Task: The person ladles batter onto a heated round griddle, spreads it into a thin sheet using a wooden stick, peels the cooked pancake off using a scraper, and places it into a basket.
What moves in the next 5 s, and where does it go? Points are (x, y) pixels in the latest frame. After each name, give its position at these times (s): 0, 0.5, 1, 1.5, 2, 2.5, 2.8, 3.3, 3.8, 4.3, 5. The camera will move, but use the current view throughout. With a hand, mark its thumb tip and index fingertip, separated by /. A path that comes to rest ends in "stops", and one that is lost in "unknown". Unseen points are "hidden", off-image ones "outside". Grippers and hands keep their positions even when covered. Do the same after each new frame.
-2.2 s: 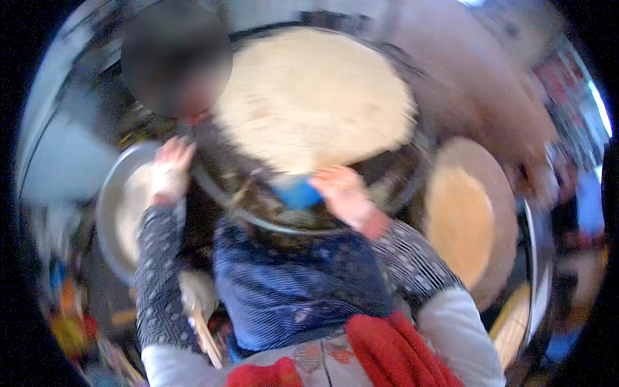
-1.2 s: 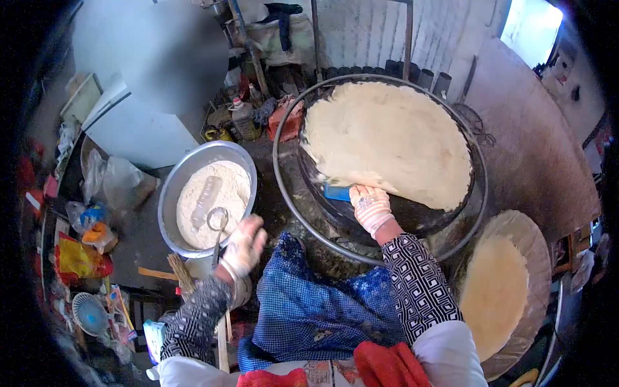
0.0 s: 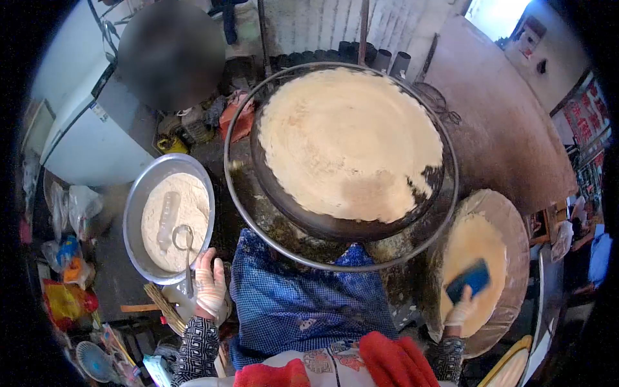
blue plastic scraper: (467, 281) (345, 253) (305, 196) (292, 170) (294, 176) (295, 175) (296, 171) (310, 166) (324, 163) (351, 164) (422, 328)
large thin pancake: (348, 143) (348, 143) (339, 138) (351, 139) (343, 144) (344, 137) (346, 144) (374, 166) (380, 179) (394, 185) (456, 270)
round black griddle with metal ring: (346, 157) (346, 157) (346, 157) (345, 162) (345, 165) (344, 166) (345, 170) (360, 191) stops
left hand: (225, 264)/(218, 251) (281, 276)/(265, 257) (253, 259)/(239, 243) (333, 290)/(330, 280) (266, 252)/(260, 236) (299, 274)/(298, 259) (262, 252)/(254, 239) (333, 317)/(330, 307) (332, 320)/(329, 311) (332, 328)/(329, 320) (353, 345)/(352, 341)
right hand: (457, 294)/(462, 290) (361, 260)/(357, 248) (324, 203)/(322, 191) (309, 184)/(307, 171) (311, 186)/(311, 173) (313, 182)/(314, 171) (313, 179)/(315, 171) (326, 179)/(327, 174) (337, 179)/(338, 176) (359, 180)/(360, 179) (421, 343)/(427, 337)

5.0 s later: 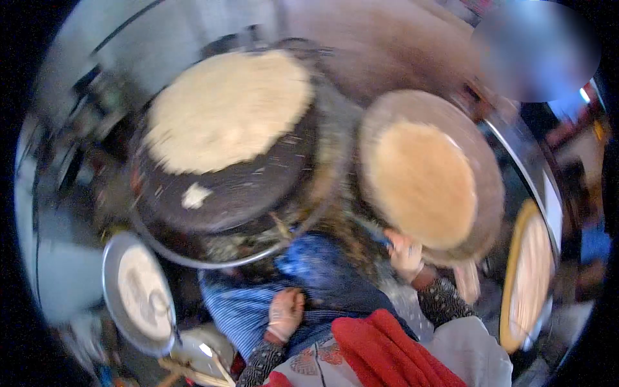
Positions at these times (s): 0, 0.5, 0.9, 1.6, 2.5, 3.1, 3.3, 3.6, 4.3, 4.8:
blue plastic scraper: (370, 230) (443, 268) (479, 285) (479, 285) (479, 285) (479, 285) (479, 285) (479, 285) (427, 261) (333, 215)
large thin pancake: (228, 110) (228, 110) (198, 154) (230, 177) (485, 221) (476, 213) stops
round black griddle with metal ring: (232, 150) (232, 150) (232, 150) (232, 150) (232, 150) (232, 150) (232, 150) (232, 150) (211, 150) (204, 163)
left hand: (302, 298)/(300, 294) (369, 286)/(365, 272) (188, 200)/(162, 191) (202, 223)/(185, 198) (266, 223)/(263, 193) (213, 257)/(191, 228) (221, 218)/(202, 189) (409, 198)/(413, 161) (235, 276)/(224, 266) (295, 285)/(280, 260)
right hand: (389, 249)/(389, 237) (481, 284)/(491, 276) (457, 281)/(464, 278) (332, 154)/(325, 157) (517, 265)/(515, 265) (405, 296)/(409, 294) (399, 296)/(405, 291) (398, 303)/(400, 303) (469, 280)/(478, 278) (349, 250)/(356, 235)

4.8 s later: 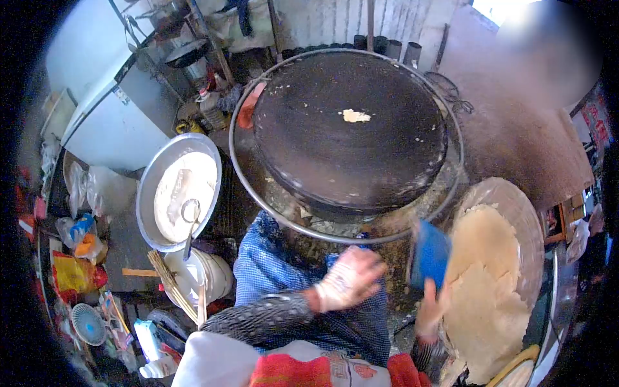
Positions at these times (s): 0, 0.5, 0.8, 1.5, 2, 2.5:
blue plastic scraper: (430, 254) (311, 95) (447, 135) outside (439, 374) hidden
small dough scrap: (355, 116) (355, 116) (452, 142) hidden hidden hidden
left hand: (374, 282)/(379, 260) (233, 236)/(232, 224) (226, 205)/(224, 191) (387, 308)/(391, 293) (294, 348)/(294, 336) (191, 348)/(185, 340)
right hand: (426, 283)/(431, 276) (308, 108)/(309, 90) (439, 155)/(452, 144) outside (413, 357)/(422, 357) (198, 316)/(210, 313)

